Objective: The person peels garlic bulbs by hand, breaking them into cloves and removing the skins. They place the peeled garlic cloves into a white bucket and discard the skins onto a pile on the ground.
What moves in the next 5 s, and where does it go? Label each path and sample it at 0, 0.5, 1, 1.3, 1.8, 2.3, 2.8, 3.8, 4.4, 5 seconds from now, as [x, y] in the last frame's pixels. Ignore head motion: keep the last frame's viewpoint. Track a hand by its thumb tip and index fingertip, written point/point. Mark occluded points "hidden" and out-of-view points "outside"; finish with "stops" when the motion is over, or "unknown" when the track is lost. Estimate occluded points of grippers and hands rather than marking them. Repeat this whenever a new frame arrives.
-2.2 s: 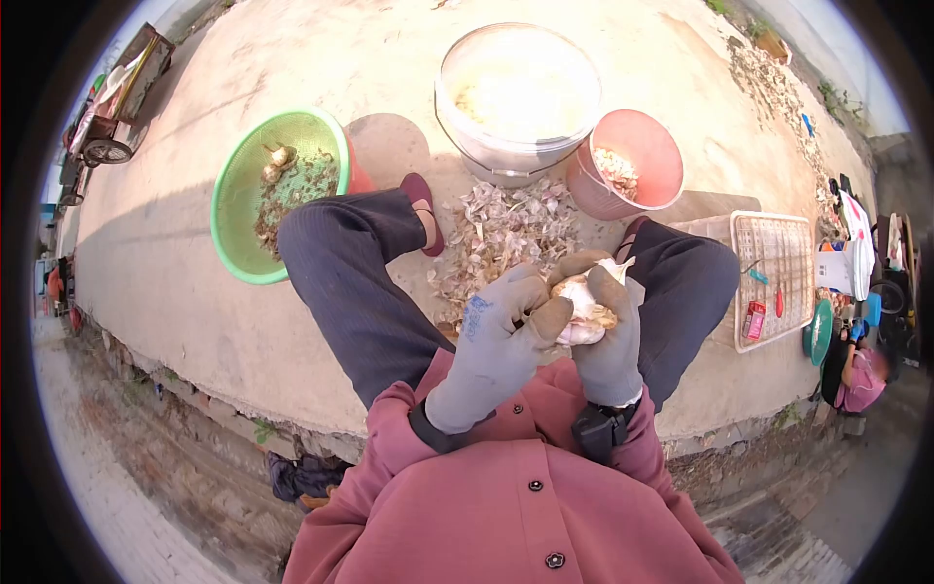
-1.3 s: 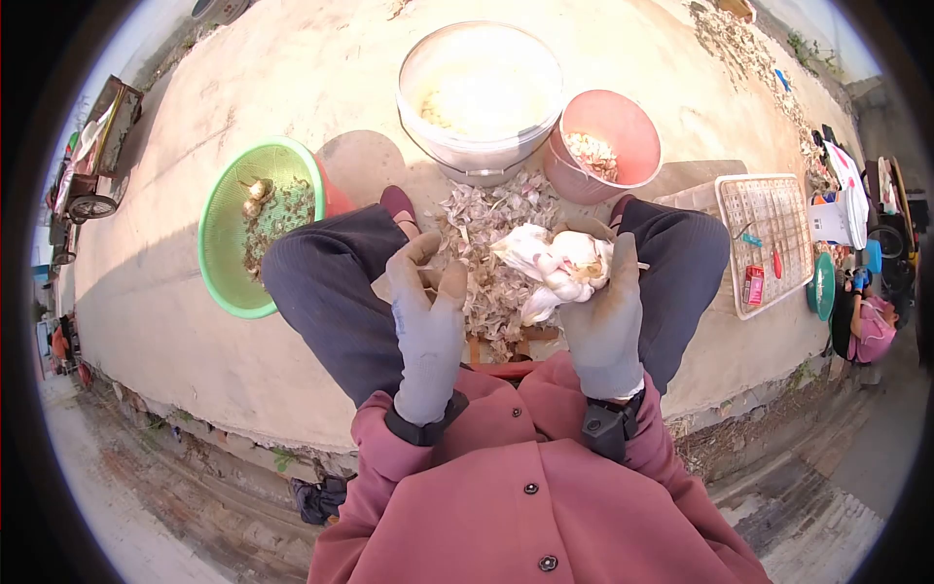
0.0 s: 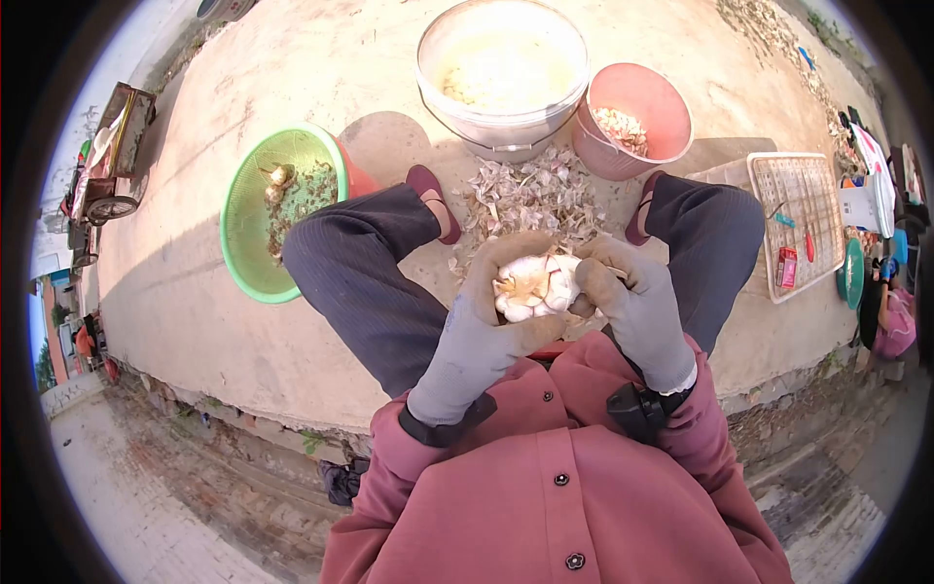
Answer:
garlic bulb: [536, 286] [535, 291] [524, 278] [542, 293] [555, 334] [549, 335] [527, 321] [516, 336] [518, 318] [521, 321]
small pink-skinned garlic clove: hidden hidden hidden hidden hidden hidden hidden [591, 273] [577, 291] [551, 285]
left hand: [563, 326]/[542, 244] [544, 330]/[532, 248] [542, 321]/[514, 221] [559, 328]/[541, 248] [573, 353]/[562, 275] [577, 363]/[555, 282] [566, 353]/[539, 285] [520, 292]/[529, 296] [543, 305]/[539, 302] [556, 310]/[550, 274]
right hand: [572, 279]/[570, 276] [583, 268]/[566, 282] [605, 268]/[609, 227] [537, 305]/[555, 285] [551, 304]/[550, 307] [574, 316]/[565, 283] [579, 260]/[546, 274] [590, 291]/[584, 248] [575, 305]/[565, 273] [565, 291]/[546, 273]

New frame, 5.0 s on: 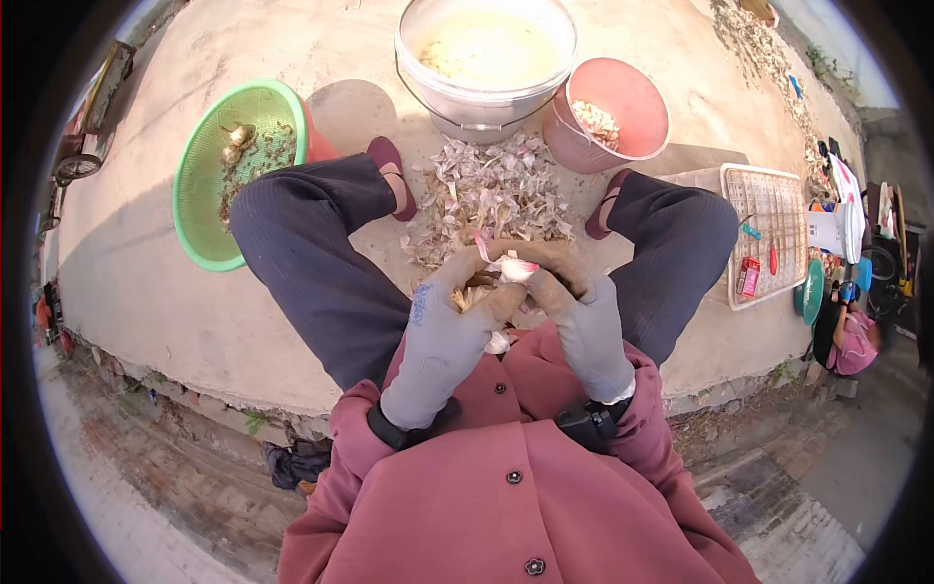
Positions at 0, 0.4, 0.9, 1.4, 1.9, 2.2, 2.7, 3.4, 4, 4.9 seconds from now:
garlic bulb: [479, 304] [477, 309] [471, 315] [467, 310] [474, 302] [468, 310] [468, 301] [459, 310] [488, 314] [468, 322]
small pink-skinned garlic clove: [515, 267] [509, 269] [509, 279] [516, 273] [511, 264] [561, 252] hidden hidden hidden [551, 302]
pink-skinned garlic clove: hidden hidden hidden hidden hidden hidden [517, 273] [505, 277] [519, 283] [494, 267]
left hand: [518, 294]/[514, 255] [500, 287]/[502, 264] [506, 296]/[502, 266] [496, 301]/[499, 286] [501, 298]/[495, 287] [490, 284]/[493, 276] [499, 287]/[494, 241] [496, 297]/[499, 262] [519, 309]/[520, 269] [493, 280]/[494, 269]
right hand: [531, 274]/[511, 254] [523, 279]/[512, 247] [529, 295]/[520, 262] [526, 274]/[518, 264] [510, 263]/[499, 251] [568, 228]/[542, 232] [532, 272]/[514, 273] [522, 281]/[505, 288] [536, 291]/[522, 293] [512, 314]/[514, 310]

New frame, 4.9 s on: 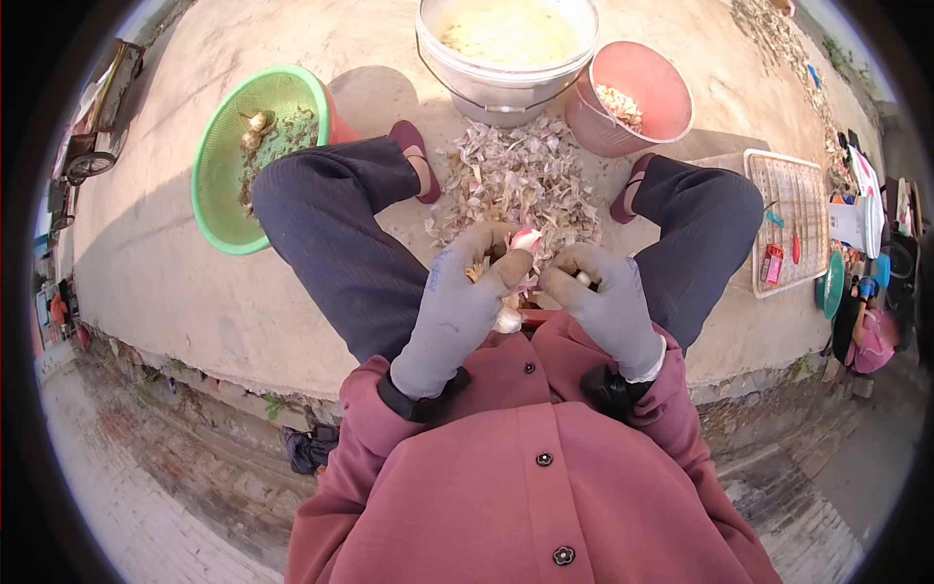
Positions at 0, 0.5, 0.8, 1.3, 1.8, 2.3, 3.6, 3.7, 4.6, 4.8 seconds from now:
small pink-skinned garlic clove: [582, 277] [585, 258] [593, 262] [596, 268] [601, 271] [586, 261] [592, 254] [591, 255] [576, 270] [577, 270]
pink-skinned garlic clove: [525, 241] [539, 266] [547, 265] [545, 266] [544, 267] [537, 265] [552, 257] [552, 260] [551, 265] [546, 265]
left hand: [525, 253]/[526, 244] [538, 279]/[532, 265] [545, 277]/[542, 261] [545, 278]/[537, 257] [544, 274]/[539, 258] [537, 276]/[537, 260] [537, 268]/[538, 261] [537, 277]/[539, 271] [534, 269]/[535, 271] [537, 266]/[538, 271]
right hand: [543, 289]/[544, 286] [559, 268]/[548, 255] [563, 271]/[555, 255] [565, 276]/[554, 258] [567, 278]/[555, 262] [559, 264]/[551, 256] [569, 257]/[558, 239] [567, 259]/[556, 240] [549, 275]/[540, 246] [547, 281]/[540, 244]

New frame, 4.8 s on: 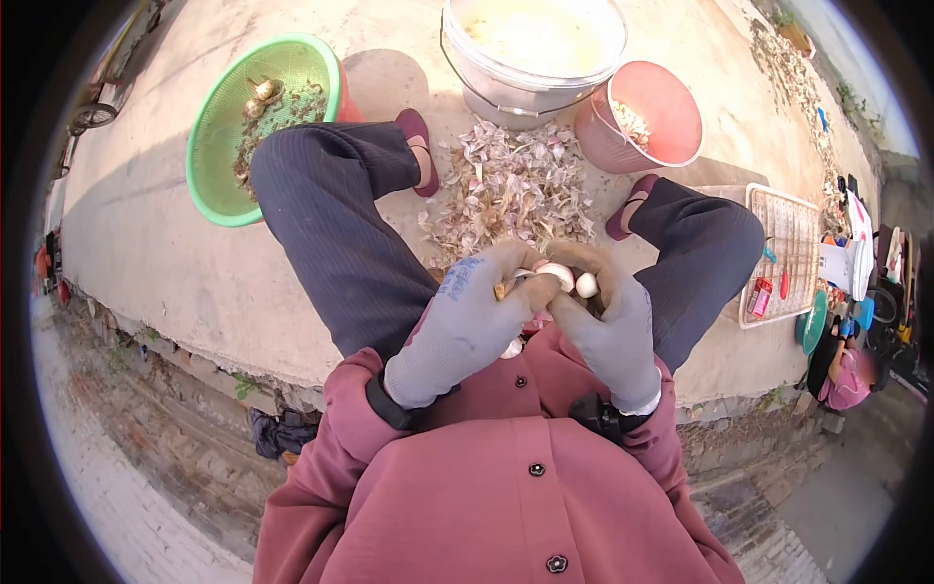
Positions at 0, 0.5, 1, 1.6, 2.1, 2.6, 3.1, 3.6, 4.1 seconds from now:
garlic bulb: [506, 304] [513, 307] [512, 296] [490, 292] [513, 304] [485, 304] [499, 313] [498, 314] [511, 327]
small pink-skinned garlic clove: [587, 285] [594, 294] [598, 282] [596, 278] [580, 293] [591, 284] [584, 292] [574, 310] hidden
pink-skinned garlic clove: [556, 276] [561, 282] [566, 271] [564, 272] [553, 278] [558, 276] [550, 286] [554, 292] [564, 298]
left hand: [549, 277]/[546, 281] [540, 298]/[543, 294] [526, 291]/[534, 254] [515, 286]/[510, 279] [534, 288]/[534, 276] [514, 283]/[508, 250] [539, 298]/[532, 284] [537, 299]/[535, 299] [545, 310]/[541, 315]
right hand: [555, 292]/[552, 254] [571, 295]/[562, 254] [582, 278]/[574, 250] [573, 280]/[564, 257] [561, 290]/[559, 260] [571, 285]/[563, 259] [563, 297]/[554, 264] [558, 306]/[548, 257] [584, 280]/[566, 271]

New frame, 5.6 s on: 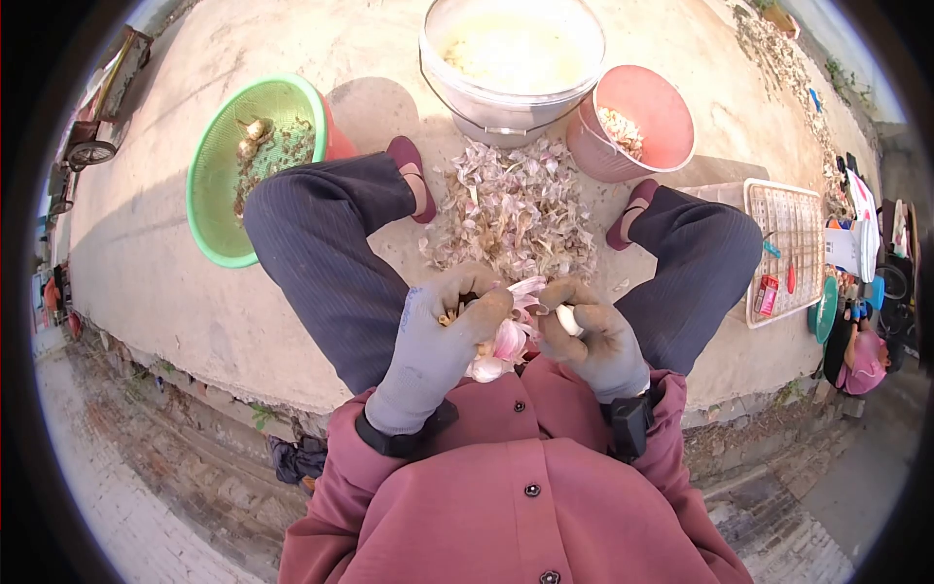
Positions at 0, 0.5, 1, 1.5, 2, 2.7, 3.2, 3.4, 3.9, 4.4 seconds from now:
garlic bulb: [482, 350] [471, 328] [494, 318] [534, 286] [583, 265] [556, 306] [519, 345] [510, 341] [500, 355] [491, 359]
pink-skinned garlic clove: [569, 318] [835, 267] hidden hidden hidden hidden hidden hidden hidden hidden
pink garlic skin: [522, 296] [471, 251] [496, 229] [532, 195] [520, 183] hidden hidden hidden hidden hidden
left hand: [499, 295]/[502, 313] [455, 259]/[473, 283] [470, 242]/[491, 272] [513, 226]/[518, 221] [514, 219]/[499, 191] [555, 364]/[547, 261] [552, 378]/[539, 289] [533, 362]/[519, 275] [526, 368]/[511, 271] [520, 358]/[491, 273]
right hand: [577, 313]/[543, 305] [874, 270]/[842, 191] [644, 29]/outside [530, 299]/[535, 265] [610, 272]/[587, 253] [588, 311]/[576, 277] [535, 345]/[522, 271] [578, 339]/[595, 267] [510, 326]/[511, 301] [515, 312]/[500, 311]

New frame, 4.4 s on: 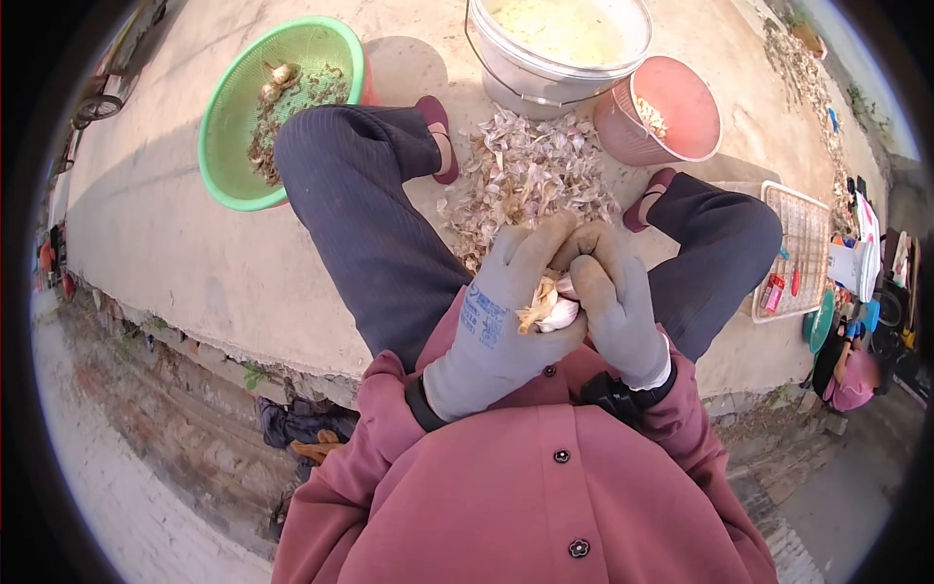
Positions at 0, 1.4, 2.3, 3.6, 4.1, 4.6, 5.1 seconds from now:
garlic bulb: [552, 305] [555, 281] [550, 284] [539, 286] [540, 291] [536, 287] [534, 284]
plump white garlic clove: hidden [611, 273] [602, 272] [588, 279] [584, 277] [579, 280] [599, 270]
left hand: [576, 309]/[566, 216] [585, 278]/[589, 260] [575, 274]/[576, 269] [567, 282]/[566, 272] [567, 285]/[566, 276] stops
right hand: [580, 259]/[563, 258] [628, 245]/[581, 235] [592, 273]/[572, 230] [583, 295]/[585, 248] [583, 290]/[582, 248] [576, 296]/[579, 255] [613, 282]/[587, 254]

